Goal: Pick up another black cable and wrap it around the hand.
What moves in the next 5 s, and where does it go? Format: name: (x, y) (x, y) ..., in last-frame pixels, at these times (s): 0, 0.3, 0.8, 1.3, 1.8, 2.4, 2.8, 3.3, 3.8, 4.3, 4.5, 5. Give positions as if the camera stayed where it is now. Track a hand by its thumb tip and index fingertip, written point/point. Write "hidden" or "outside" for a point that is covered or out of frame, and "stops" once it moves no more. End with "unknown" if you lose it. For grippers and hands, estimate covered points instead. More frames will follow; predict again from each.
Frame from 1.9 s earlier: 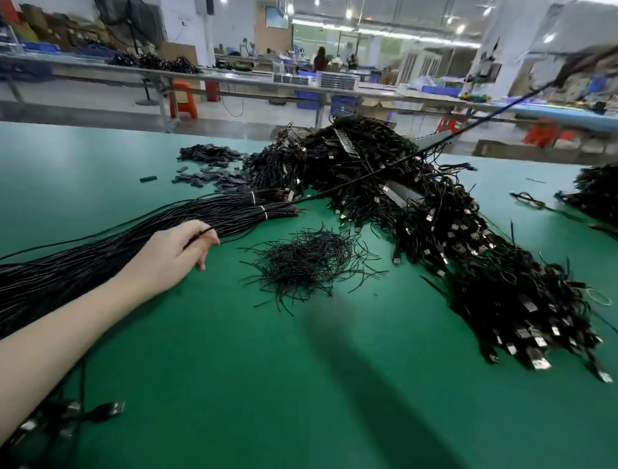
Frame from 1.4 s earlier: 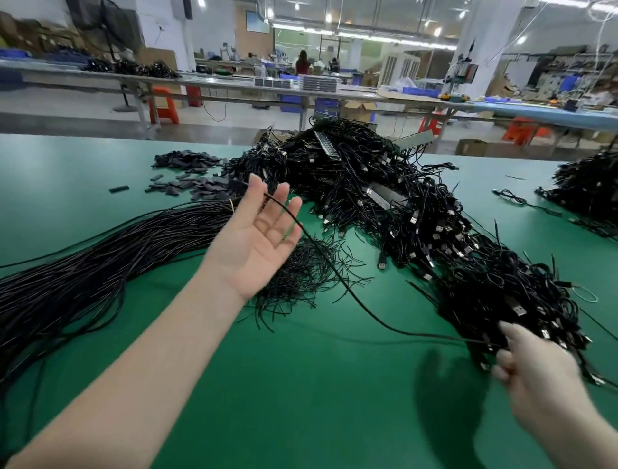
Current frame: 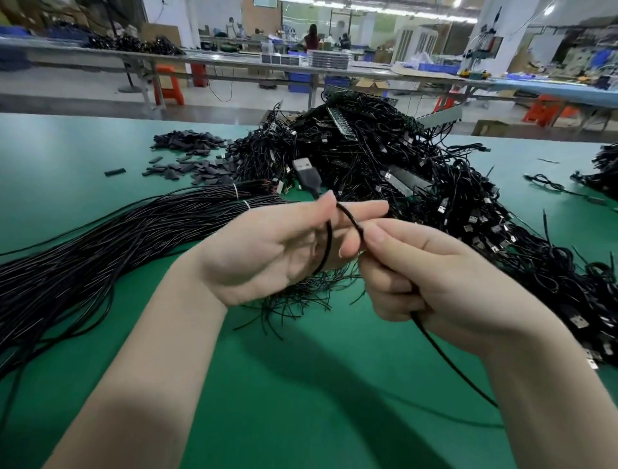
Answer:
black USB cable: (348, 219) (315, 221) (326, 220) (327, 245) (319, 231) (345, 226) (340, 232) (346, 229) (336, 233) (343, 243) (372, 243) (352, 309)
left hand: (329, 189)/(356, 219) (323, 149)/(380, 179) (318, 164)/(372, 173) (343, 215)/(371, 239) (329, 167)/(344, 198) (343, 174)/(369, 206) (350, 179)/(364, 209) (353, 182)/(364, 212) (353, 204)/(363, 228) (357, 221)/(327, 257) (330, 207)/(329, 181) (357, 330)/(359, 301)
right hand: (366, 227)/(348, 256) (316, 277)/(324, 323) (338, 250)/(323, 285) (383, 216)/(369, 243) (349, 223)/(319, 245) (327, 244)/(333, 258) (339, 238)/(358, 260) (326, 236)/(327, 257) (322, 245)/(317, 251) (332, 246)/(340, 272) (363, 246)/(364, 270) (350, 312)/(370, 337)

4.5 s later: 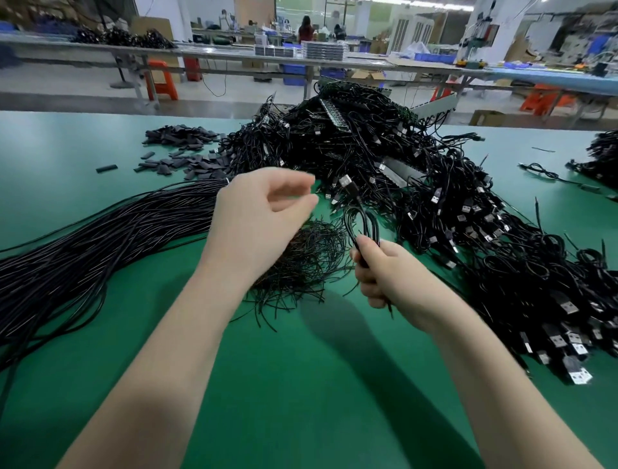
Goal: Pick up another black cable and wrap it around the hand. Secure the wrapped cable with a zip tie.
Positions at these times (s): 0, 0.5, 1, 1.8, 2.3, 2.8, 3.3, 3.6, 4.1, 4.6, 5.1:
black USB cable: (363, 234) (344, 300) (338, 332) (260, 247) (272, 251) (287, 258) (270, 252) (291, 258) (296, 273) (301, 274) (303, 280)
thin black tie: hidden hidden hidden hidden (332, 262) (316, 408) (307, 319) (288, 270) (298, 268) (301, 268) (300, 277)
left hand: (319, 198)/(318, 172) (349, 321)/(352, 291) (347, 337)/(334, 322) (256, 255)/(265, 276) (268, 256)/(278, 278) (284, 262)/(285, 281) (267, 256)/(276, 277) (284, 266)/(287, 278) (300, 270)/(301, 276) (296, 275)/(301, 277) (302, 287)/(304, 294)
right hand: (355, 237)/(356, 260) (343, 303)/(362, 326) (338, 320)/(361, 342) (276, 262)/(275, 258) (325, 233)/(327, 235) (320, 269)/(312, 264) (316, 313)/(304, 318) (296, 272)/(287, 266) (305, 266)/(299, 261) (306, 269)/(305, 269) (301, 274)/(312, 278)

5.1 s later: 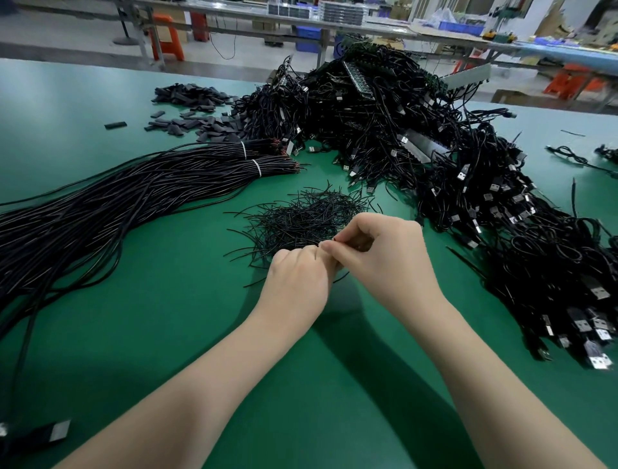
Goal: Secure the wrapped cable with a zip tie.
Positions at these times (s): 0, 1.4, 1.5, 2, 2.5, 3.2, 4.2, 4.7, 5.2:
black USB cable: (323, 250) (324, 239) (326, 237) (326, 243) (320, 241) (319, 241) (328, 251) stops
thin black tie: (321, 246) (326, 243) (328, 242) (328, 240) (332, 240) (329, 237) (333, 244) (333, 250) (334, 252)
left hand: (321, 256)/(323, 264) (314, 235)/(322, 229) (317, 234)/(324, 228) (317, 231)/(327, 230) (332, 225)/(333, 245) (326, 228)/(329, 240) (334, 241)/(341, 241) (336, 258)/(339, 245) (335, 258)/(338, 246)
right hand: (324, 242)/(336, 247) (322, 248)/(324, 249) (326, 246)/(328, 248) (330, 242)/(336, 241) (325, 243)/(329, 246) (330, 240)/(332, 245) (333, 243)/(335, 252) (339, 248)/(327, 259) (340, 256)/(331, 258)

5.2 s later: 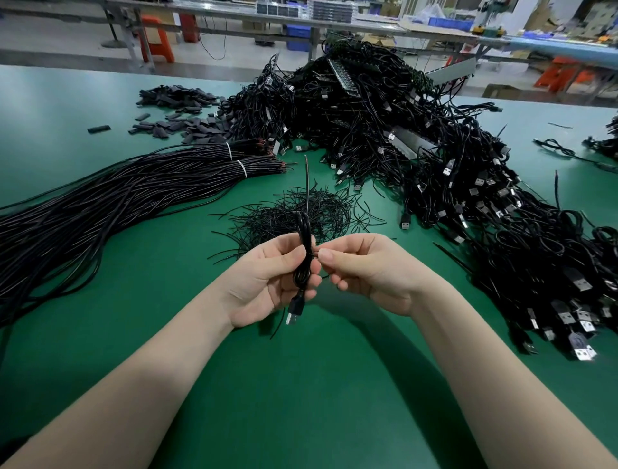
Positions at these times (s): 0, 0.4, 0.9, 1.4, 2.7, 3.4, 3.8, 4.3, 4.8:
black USB cable: (304, 256) (300, 254) (301, 251) (308, 249) (311, 239) (308, 246) (313, 237) (306, 249) (312, 239)
thin black tie: (314, 252) (309, 247) (308, 247) (314, 240) (317, 233) stops
left hand: (312, 259)/(318, 246) (313, 247)/(313, 238) (305, 243)/(309, 251) (317, 234)/(319, 246) (314, 237)/(323, 225) (315, 232)/(320, 242) (312, 237)/(311, 224) (316, 236)/(311, 242) (314, 241)/(315, 232)
right hand: (319, 256)/(311, 258) (309, 251)/(306, 253) (322, 245)/(319, 247) (337, 246)/(322, 239) (317, 233)/(319, 240) (333, 226)/(326, 229) (316, 232)/(319, 245) (321, 234)/(321, 237) (318, 230)/(319, 247)

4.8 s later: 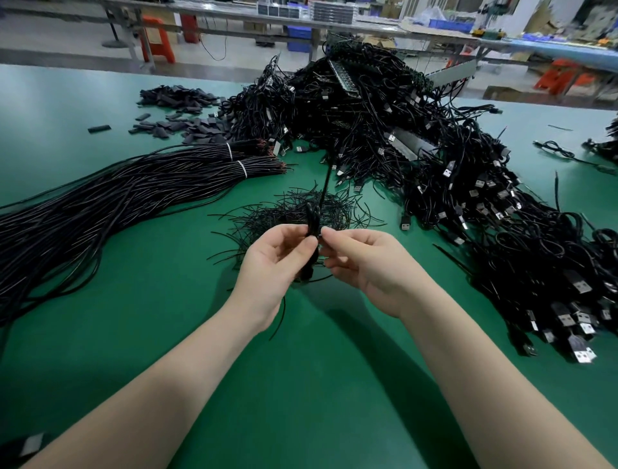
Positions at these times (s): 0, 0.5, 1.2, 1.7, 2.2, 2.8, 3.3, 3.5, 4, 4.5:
black USB cable: (312, 240) (311, 243) (308, 240) (310, 253) (309, 253) (315, 237) (313, 240) (307, 254) (312, 243) (312, 242)
left hand: (314, 242)/(315, 233) (314, 239)/(315, 236) (310, 239)/(309, 229) (313, 240)/(318, 240) (312, 230)/(325, 238) (319, 234)/(314, 219) (316, 241)/(312, 228) (316, 240)/(320, 238) (313, 226)/(322, 235) (307, 233)/(320, 229)
right hand: (319, 231)/(320, 247) (316, 242)/(324, 246) (316, 231)/(315, 242) (335, 249)/(330, 241) (318, 240)/(315, 235) (316, 234)/(317, 246) (320, 240)/(323, 248) (328, 248)/(323, 241) (319, 237)/(318, 240) (316, 236)/(323, 224)

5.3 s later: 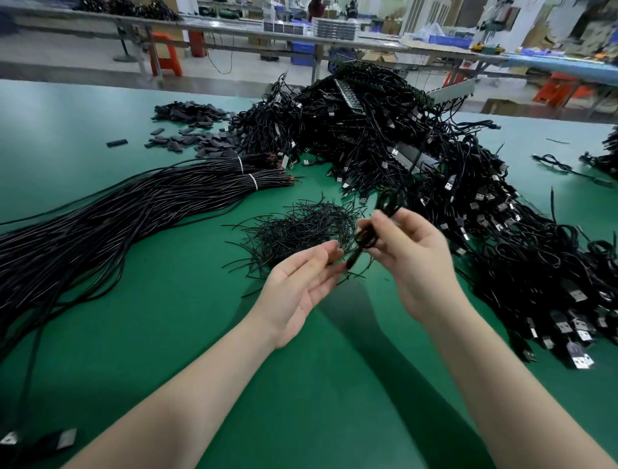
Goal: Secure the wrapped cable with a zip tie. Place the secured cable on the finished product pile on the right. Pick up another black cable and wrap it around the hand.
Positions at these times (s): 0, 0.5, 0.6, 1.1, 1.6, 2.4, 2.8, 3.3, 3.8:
black USB cable: (375, 224) (569, 275) (570, 282) hidden hidden hidden hidden hidden hidden
black USB cable: hidden hidden hidden hidden hidden (111, 129) (132, 215) (147, 202) (262, 278)
left hand: (324, 255)/(338, 244) (348, 298)/(365, 291) (340, 290)/(357, 283) (273, 342)/(282, 321) (258, 202)/(263, 204) (42, 112)/(55, 122) (109, 212)/(117, 200) (65, 282)/(83, 283) (115, 258)/(102, 262)
right hand: (370, 216)/(370, 215) (531, 235)/(549, 234) (525, 226)/(550, 223) (340, 273)/(345, 256) (351, 274)/(346, 263) (353, 275)/(345, 269) (261, 286)/(279, 204) (240, 88)/(271, 75) (511, 222)/(506, 229)

